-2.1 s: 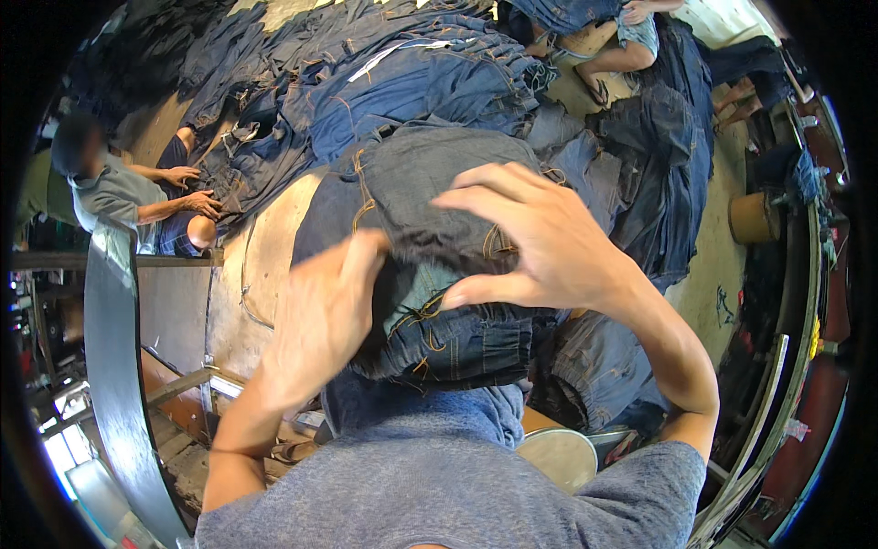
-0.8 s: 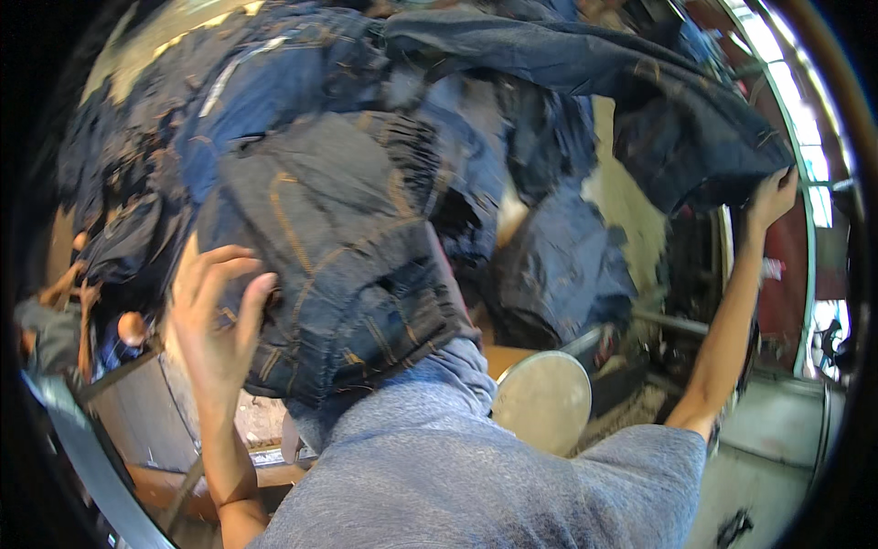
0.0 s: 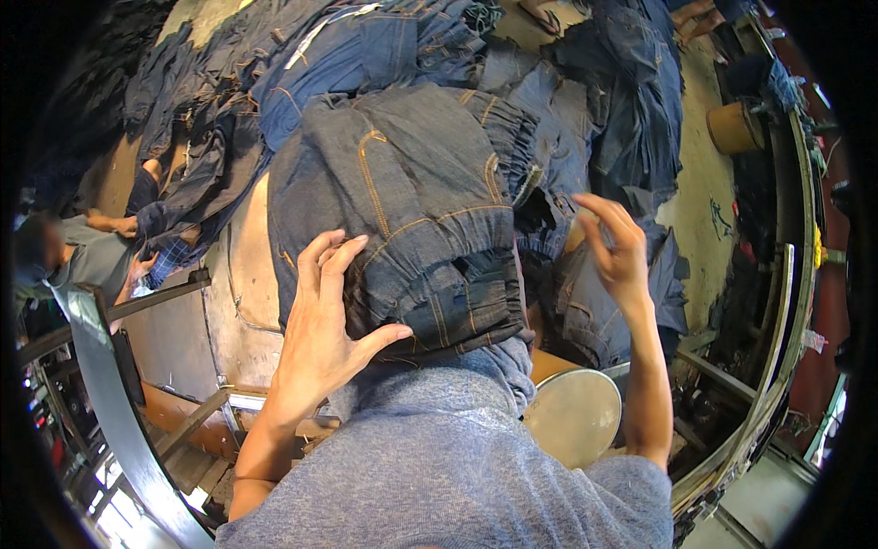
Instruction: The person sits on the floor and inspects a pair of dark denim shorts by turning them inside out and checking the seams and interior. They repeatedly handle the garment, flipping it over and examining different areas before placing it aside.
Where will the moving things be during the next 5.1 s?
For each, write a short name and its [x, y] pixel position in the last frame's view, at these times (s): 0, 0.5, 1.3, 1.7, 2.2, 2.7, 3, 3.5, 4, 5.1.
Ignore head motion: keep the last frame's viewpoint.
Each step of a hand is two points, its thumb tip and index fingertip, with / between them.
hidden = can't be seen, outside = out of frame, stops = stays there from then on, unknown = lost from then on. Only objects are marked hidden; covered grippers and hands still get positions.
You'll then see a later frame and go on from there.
dark denim elastic-waist pants: [391, 199] [351, 177] [353, 170] [530, 31] [726, 237] [613, 302] stops
dark denim elastic-waist pants: hidden [412, 217] [412, 217] [412, 217] [412, 217] [412, 217] [412, 217] [412, 217] [381, 218] outside
left hand: [399, 330]/[360, 242] [331, 227]/[291, 203] [370, 185]/[394, 88] [366, 227]/[275, 134] [365, 213]/[336, 131] [394, 229]/[401, 152] [380, 249]/[376, 172] [362, 260]/[344, 193] [334, 251]/[295, 202] [215, 327]/[165, 384]
right hand: [583, 231]/[581, 211] [390, 245]/[365, 186] [428, 78]/[407, 77] outside [801, 301]/[804, 283] [623, 315]/[625, 308] [481, 212]/[502, 185] [459, 200]/[501, 184] [416, 160]/[421, 164] [227, 18]/[212, 17]

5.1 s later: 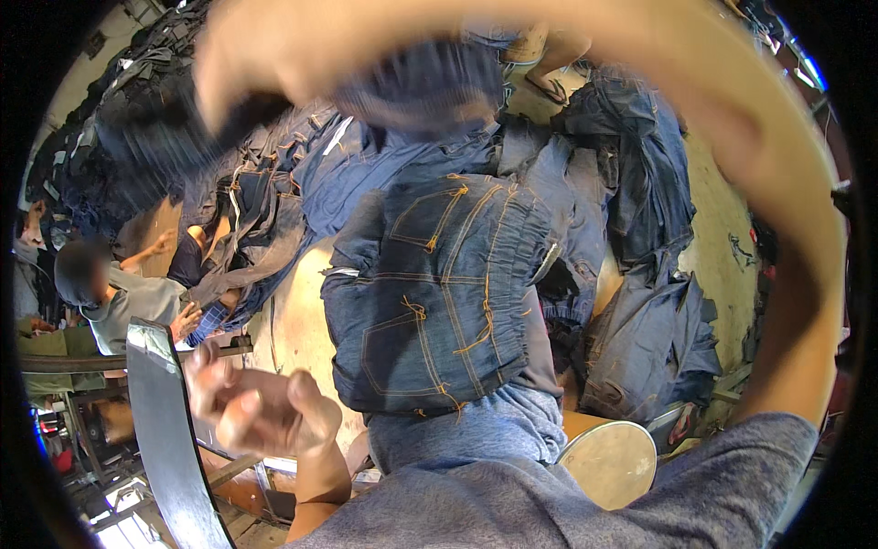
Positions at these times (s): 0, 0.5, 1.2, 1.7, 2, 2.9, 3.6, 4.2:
dark denim elastic-waist pants: hidden [417, 264] [422, 280] [427, 289] [424, 282] [443, 274] [751, 176] [626, 338]
dark denim elastic-waist pants: [329, 89] hidden hidden hidden hidden hidden [445, 278] [434, 273]
left hand: [293, 362]/[249, 395] [429, 381]/[403, 325] [456, 373]/[452, 316] [453, 237]/[439, 200] [470, 232]/[463, 189] [484, 224]/[473, 181] [427, 375]/[416, 307] [367, 326]/[381, 305]
right hand: [299, 128]/[285, 124] [485, 368]/[442, 312] [516, 288]/[484, 267] [512, 220]/[470, 183] [545, 258]/[477, 207] [485, 252]/[459, 216] unknown

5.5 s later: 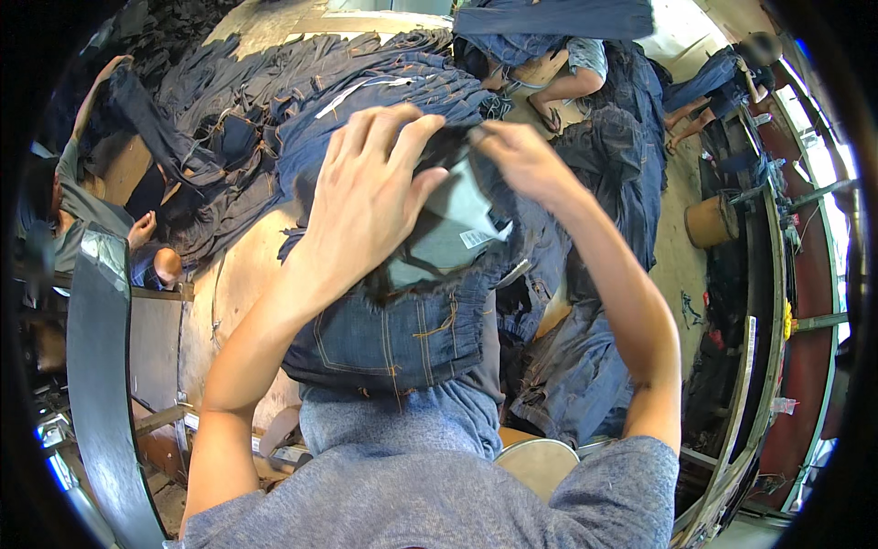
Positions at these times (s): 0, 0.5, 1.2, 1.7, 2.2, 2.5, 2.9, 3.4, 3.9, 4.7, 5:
dark denim elastic-waist pants: [425, 199] [680, 174] [599, 358] stops
dark denim elastic-waist pants: hidden hidden hidden hidden hidden hidden hidden outside [420, 245] [395, 238] [392, 235]
dark denim elastic-waist pants: [391, 329] [391, 329] [391, 329] [406, 262] [410, 252] [384, 264] [327, 229] hidden hidden hidden hidden
left hand: [440, 163]/[437, 120] [385, 333]/[375, 319] [486, 222]/[500, 199] [459, 237]/[486, 190] [406, 226]/[456, 182] [341, 243]/[420, 216] [266, 130]/[271, 97] unknown
right hand: [470, 135]/[466, 140] [798, 234]/[806, 233] [577, 383]/[581, 375] [447, 296]/[454, 280] [427, 295]/[452, 279] [388, 303]/[379, 280] [329, 250]/[345, 195] unknown

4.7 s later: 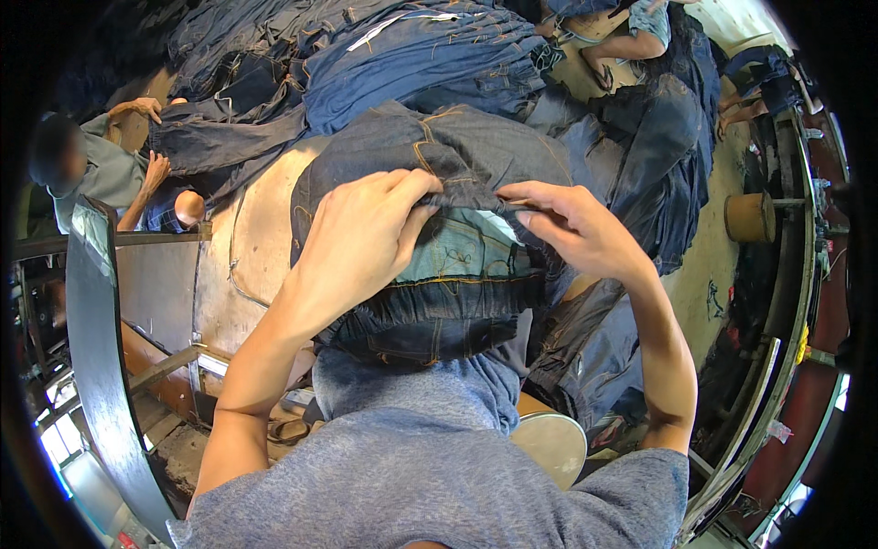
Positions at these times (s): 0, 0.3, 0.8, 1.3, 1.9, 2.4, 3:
dark denim elastic-waist pants: [432, 192] [429, 189] [464, 194] [780, 227] [604, 344] stops
dark denim elastic-waist pants: hidden hidden hidden [476, 223] [476, 223] [412, 212] [408, 195]
left hand: [428, 210]/[428, 192] [438, 202]/[435, 185] [447, 188]/[450, 146] [405, 199]/[415, 184] [397, 201]/[400, 176] [353, 258]/[348, 238] [337, 221]/[303, 188]
right hand: [525, 219]/[502, 194] [526, 212]/[504, 190] [502, 136]/[494, 118] unknown

